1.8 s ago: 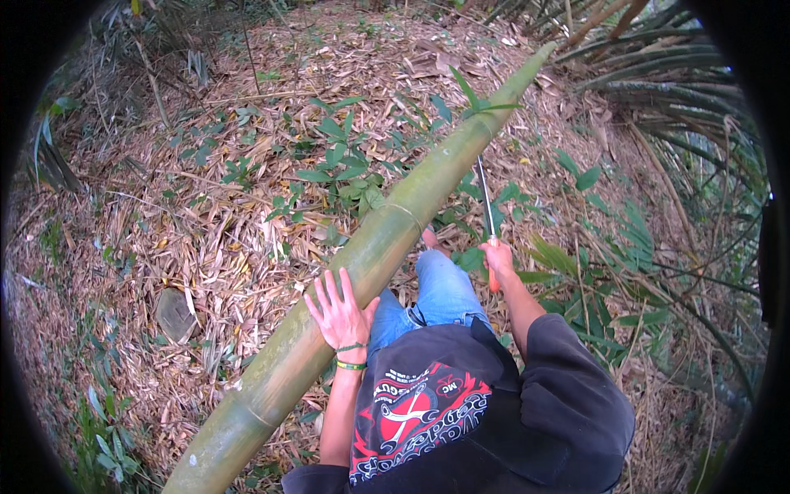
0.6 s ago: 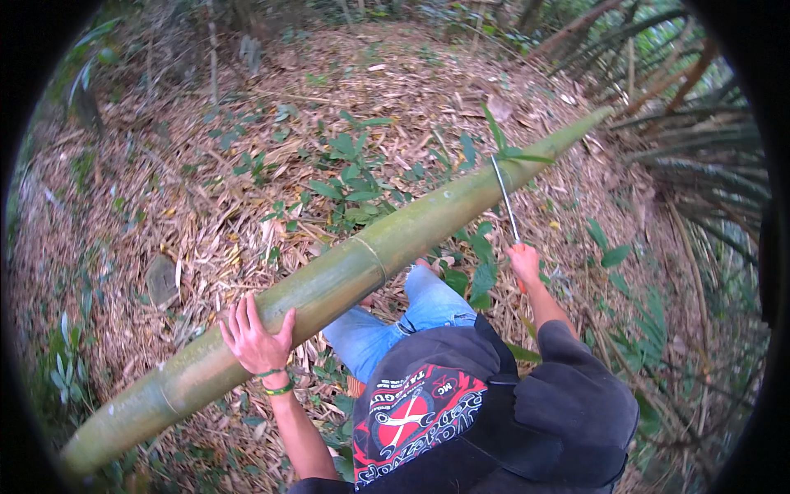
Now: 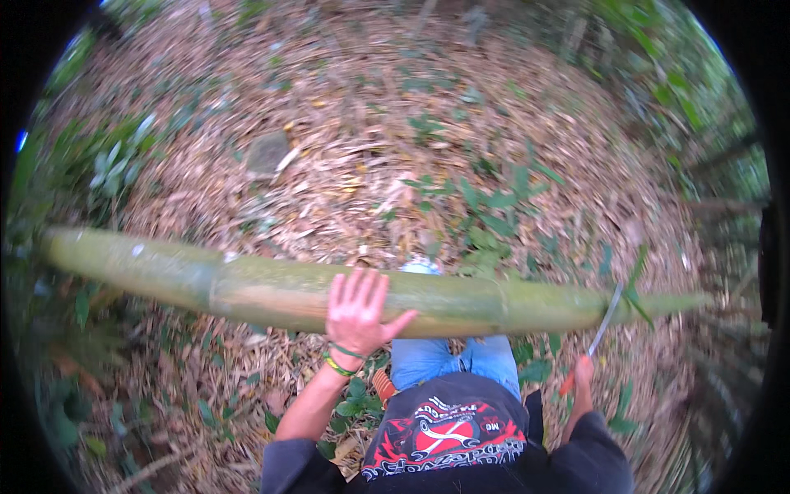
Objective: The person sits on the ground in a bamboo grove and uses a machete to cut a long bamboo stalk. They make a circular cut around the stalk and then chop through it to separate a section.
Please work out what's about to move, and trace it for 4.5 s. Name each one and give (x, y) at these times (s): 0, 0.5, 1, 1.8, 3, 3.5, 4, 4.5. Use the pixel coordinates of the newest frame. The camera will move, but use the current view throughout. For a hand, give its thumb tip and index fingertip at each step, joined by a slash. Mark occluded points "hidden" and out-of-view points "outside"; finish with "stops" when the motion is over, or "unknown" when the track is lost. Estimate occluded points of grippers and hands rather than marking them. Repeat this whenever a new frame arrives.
machete with orange handle: (596, 341) (601, 312) (595, 307) (586, 299) (585, 314) (579, 302) stops
left hand: (411, 310)/(381, 280) (417, 323)/(392, 288) (414, 303)/(381, 277) (377, 292)/(363, 274) (395, 292)/(374, 276) (381, 284)/(359, 273) (401, 277)/(377, 262) (366, 260)/(346, 250)
right hand: (571, 349)/(571, 354) (560, 314)/(560, 319) (528, 256)/(530, 258) (568, 328)/(573, 329) (567, 337)/(566, 341) stops

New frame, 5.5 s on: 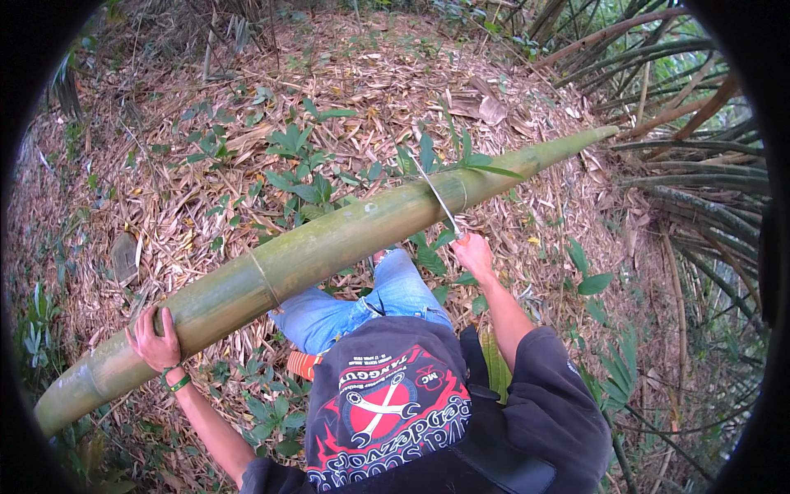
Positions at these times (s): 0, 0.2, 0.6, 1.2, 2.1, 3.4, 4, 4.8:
machete with orange handle: (444, 207) (447, 196) (466, 181) (459, 109) (444, 207) (460, 202) (468, 182) (450, 208)
right hand: (455, 242)/(462, 246) (458, 230)/(462, 232) (459, 214)/(465, 221) (445, 182)/(452, 187) (457, 242)/(465, 240) (460, 229)/(463, 229) (467, 216)/(470, 215) (458, 225)/(462, 225)

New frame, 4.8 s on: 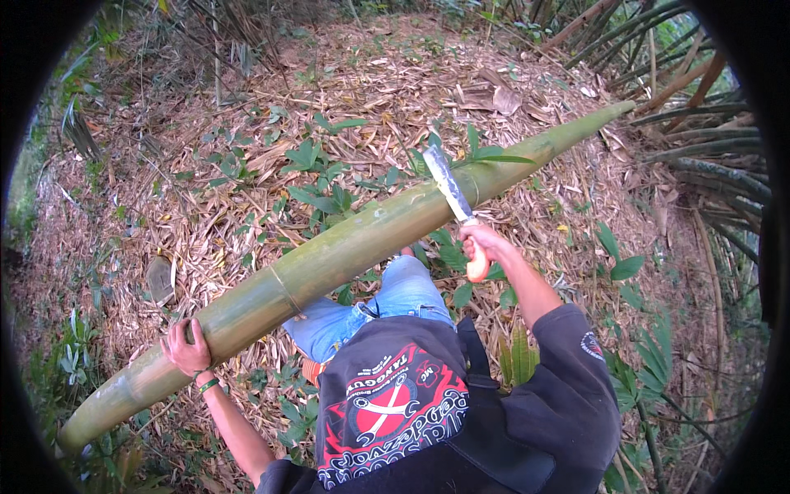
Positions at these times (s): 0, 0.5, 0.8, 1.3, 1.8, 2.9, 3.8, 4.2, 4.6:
machete with orange handle: (459, 205) (460, 205) (520, 137) (461, 210) (501, 156) (460, 206) (459, 204) (452, 121) (457, 195)
right hand: (469, 222)/(473, 220) (472, 226)/(474, 226) (503, 176)/(504, 179) (456, 237)/(461, 238) (480, 197)/(485, 202) (456, 236)/(461, 235) (481, 198)/(476, 223) (470, 175)/(486, 176) (467, 225)/(474, 223)

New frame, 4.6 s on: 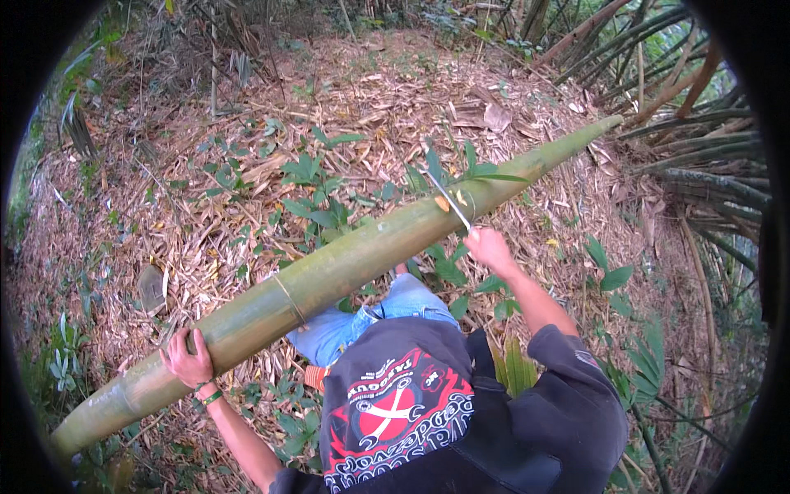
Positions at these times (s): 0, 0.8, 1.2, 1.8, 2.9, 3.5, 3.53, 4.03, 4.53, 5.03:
machete with orange handle: (456, 209) (458, 159) (450, 138) (447, 212) (446, 213) (524, 153) (495, 179) (533, 157) (507, 141) (520, 157)
right hand: (466, 238)/(472, 236) (456, 221)/(461, 224) (456, 208)/(464, 213) (459, 239)/(466, 242) (460, 248)/(469, 244) (488, 197)/(493, 209) (481, 211)/(485, 220) (497, 186)/(503, 191) (492, 178)/(496, 181) (504, 187)/(507, 190)

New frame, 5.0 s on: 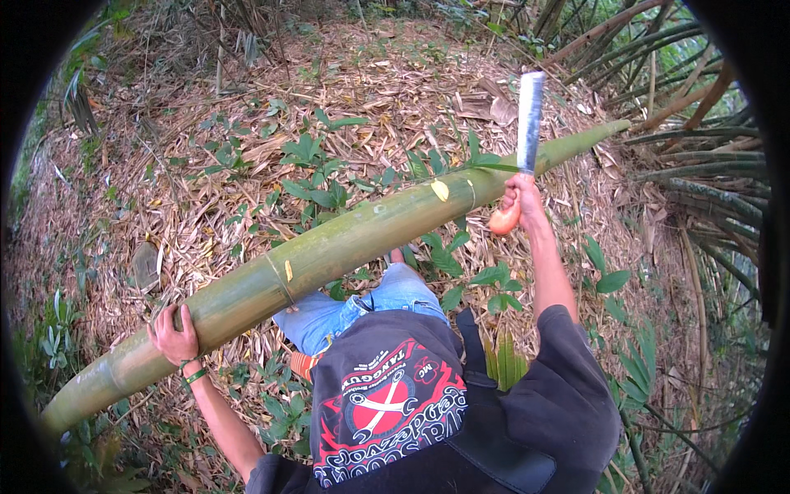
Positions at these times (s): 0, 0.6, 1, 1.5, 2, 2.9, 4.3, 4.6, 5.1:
machete with orange handle: (527, 151) (470, 214) (466, 211) (468, 214) (474, 210) (481, 204) (514, 172) (474, 208) (476, 193)
right hand: (508, 180)/(512, 184) (470, 246)/(473, 243) (469, 230)/(474, 230) (467, 244)/(473, 242) (478, 239)/(483, 236) (486, 233)/(490, 229) (504, 199)/(508, 201) (478, 238)/(483, 234) (477, 227)/(484, 221)

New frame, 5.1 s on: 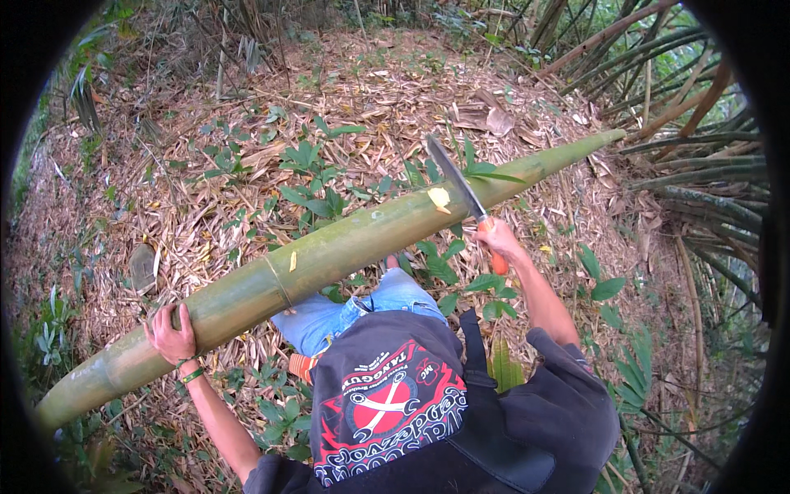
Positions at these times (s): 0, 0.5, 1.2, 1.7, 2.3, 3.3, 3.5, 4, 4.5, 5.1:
machete with orange handle: (470, 200) (444, 194) (428, 154) (431, 187) (450, 215) (437, 187) (433, 180) (453, 219) (462, 219) (464, 218)
right hand: (472, 233)/(478, 227) (455, 228)/(464, 223) (440, 205)/(449, 207) (447, 227)/(453, 228) (457, 232)/(462, 231) (447, 224)/(453, 222) (440, 218)/(442, 213) (451, 243)/(459, 245) (479, 215)/(471, 236) (479, 218)/(473, 241)

